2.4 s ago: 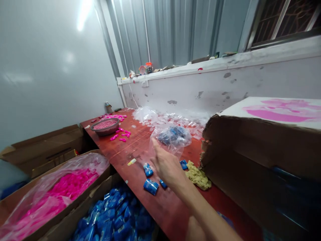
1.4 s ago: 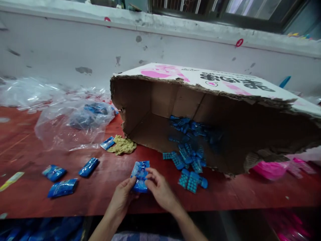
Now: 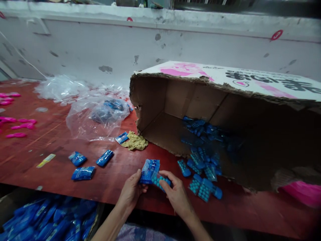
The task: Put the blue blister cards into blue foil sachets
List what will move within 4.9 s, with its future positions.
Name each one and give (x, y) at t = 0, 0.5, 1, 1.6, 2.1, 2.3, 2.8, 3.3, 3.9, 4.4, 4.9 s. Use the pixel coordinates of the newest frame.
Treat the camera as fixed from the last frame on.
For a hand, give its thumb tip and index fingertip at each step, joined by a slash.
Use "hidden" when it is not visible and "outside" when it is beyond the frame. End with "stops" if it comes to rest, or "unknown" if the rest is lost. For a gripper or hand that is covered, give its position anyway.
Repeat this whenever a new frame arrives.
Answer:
blue foil sachet: (147, 177) (147, 177) (147, 176) (151, 188) (153, 188) (154, 189) (107, 172) (92, 178) stops
blue blister card: (161, 181) (160, 183) (157, 183) (153, 195) hidden hidden hidden hidden hidden hidden hidden
left hand: (143, 170)/(145, 178) (141, 169)/(142, 177) (148, 172)/(148, 174) (149, 183)/(156, 176) (153, 185)/(158, 178) (154, 184)/(158, 181) (116, 172)/(111, 168) (144, 174)/(143, 170) (148, 170)/(143, 166) (152, 172)/(151, 177) unknown
right hand: (161, 180)/(158, 173) (161, 182)/(156, 175) (155, 185)/(154, 178) (160, 200)/(159, 169) (163, 196)/(159, 171) (162, 193)/(160, 172) (155, 175)/(152, 168) (157, 169)/(153, 171) (157, 166)/(155, 171) (154, 172)/(152, 174) (158, 174)/(156, 179)

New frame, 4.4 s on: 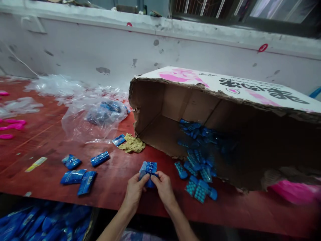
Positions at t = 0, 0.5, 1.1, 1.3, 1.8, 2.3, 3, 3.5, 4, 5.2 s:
blue foil sachet: (149, 180) (152, 181) (154, 182) (154, 183) (149, 183) (147, 179) (147, 180) (145, 179) (149, 182) (153, 188)
blue blister card: (181, 170) (181, 170) (181, 170) (181, 170) (171, 170) (161, 184) (159, 186) (158, 187) (158, 191) hidden
right hand: (152, 175)/(149, 177) (155, 176)/(154, 182) (155, 178)/(154, 178) (155, 175)/(154, 184) (174, 177)/(173, 170) (165, 193)/(161, 184) (163, 195)/(159, 189) (161, 195)/(159, 190) (158, 195)/(154, 188) (158, 199)/(158, 175)

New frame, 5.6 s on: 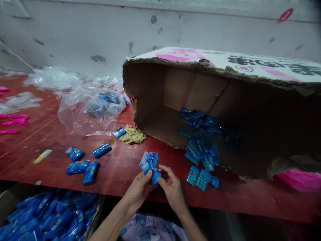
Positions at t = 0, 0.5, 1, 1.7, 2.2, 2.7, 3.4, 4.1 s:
blue foil sachet: (154, 175) (151, 177) (151, 177) (153, 179) (152, 178) (114, 162) (110, 151) (110, 151)
left hand: (153, 171)/(158, 172) (148, 167)/(146, 169) (150, 173)/(154, 171) (153, 173)/(156, 173) (153, 171)/(156, 172) (121, 164)/(118, 160) (134, 165)/(129, 157) (150, 166)/(149, 167)
right hand: (158, 179)/(159, 166) (155, 180)/(157, 169) (152, 187)/(157, 168) (158, 188)/(160, 165) (157, 186)/(159, 167) (155, 169)/(154, 159) (156, 162)/(154, 164) (154, 167)/(152, 165)

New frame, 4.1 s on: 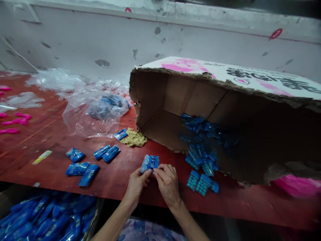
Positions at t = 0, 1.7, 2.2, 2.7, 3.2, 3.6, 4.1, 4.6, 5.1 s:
blue foil sachet: (150, 170) (165, 182) (155, 180) (152, 178) (152, 183) (149, 181) (148, 181) (146, 180) (147, 178)
blue blister card: (203, 185) (203, 185) (199, 181) (164, 171) (168, 172) (163, 167) (163, 177) (160, 179) (160, 182)
left hand: (152, 170)/(150, 170) (168, 180)/(164, 186) (159, 179)/(154, 183) (152, 175)/(150, 180) (152, 180)/(152, 186) (148, 178)/(147, 183) (148, 178)/(149, 183) (145, 176)/(145, 182) (145, 175)/(145, 180)
right hand: (156, 171)/(153, 168) (170, 179)/(167, 187) (197, 185)/(199, 179) (164, 178)/(164, 167) (160, 183)/(156, 170) (163, 171)/(161, 161) (166, 180)/(167, 166) (164, 186)/(168, 172) (162, 191)/(167, 179)

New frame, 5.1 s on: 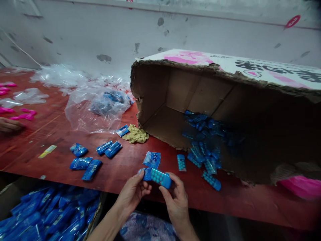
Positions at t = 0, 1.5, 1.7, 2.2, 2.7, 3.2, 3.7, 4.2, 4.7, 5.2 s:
blue foil sachet: (147, 174) (155, 180) (155, 180) (144, 172) (106, 162) stops
blue foil sachet: hidden hidden hidden hidden hidden hidden (152, 163) (154, 169) stops
blue blister card: (181, 163) (181, 163) (181, 163) (181, 163) (181, 163) (181, 163) (181, 163) (181, 163) (181, 163) (171, 162)
left hand: (146, 172)/(146, 176) (154, 179)/(159, 180) (155, 182)/(161, 181) (145, 170)/(149, 172) (132, 169)/(136, 168) (149, 164)/(146, 162) (152, 165)/(149, 165) (155, 164)/(154, 169) (155, 167)/(153, 172) (151, 168)/(152, 173)
right hand: (163, 188)/(168, 176) (157, 193)/(164, 166) (157, 197)/(161, 167) (153, 184)/(155, 167) (159, 161)/(156, 162) (157, 162)/(157, 161) (157, 166)/(154, 168) (156, 166)/(154, 170) (163, 165)/(162, 170) (173, 160)/(173, 151)

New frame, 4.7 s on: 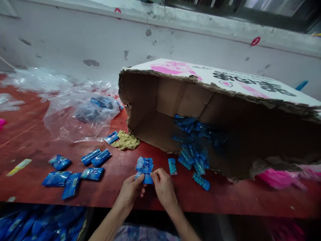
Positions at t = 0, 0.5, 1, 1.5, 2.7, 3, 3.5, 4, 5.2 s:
blue foil sachet: (146, 178) (146, 176) (146, 177) (146, 177) (149, 183) (148, 183) (148, 188) (126, 174) (112, 165)
blue blister card: (173, 167) (163, 167) (161, 172) (157, 177) (152, 186) hidden hidden hidden hidden
left hand: (146, 174)/(145, 179) (143, 175)/(143, 180) (143, 175)/(143, 181) (142, 173)/(144, 178) (148, 179)/(152, 176) (146, 177)/(149, 178) (148, 186)/(155, 182) (125, 172)/(132, 171) (146, 169)/(146, 173)
right hand: (154, 171)/(154, 176) (164, 164)/(164, 156) (166, 174)/(166, 161) (158, 185)/(160, 169) (155, 187)/(155, 172) (154, 189)/(152, 179) (152, 200)/(154, 172) (151, 185)/(149, 172) (151, 167)/(148, 168)

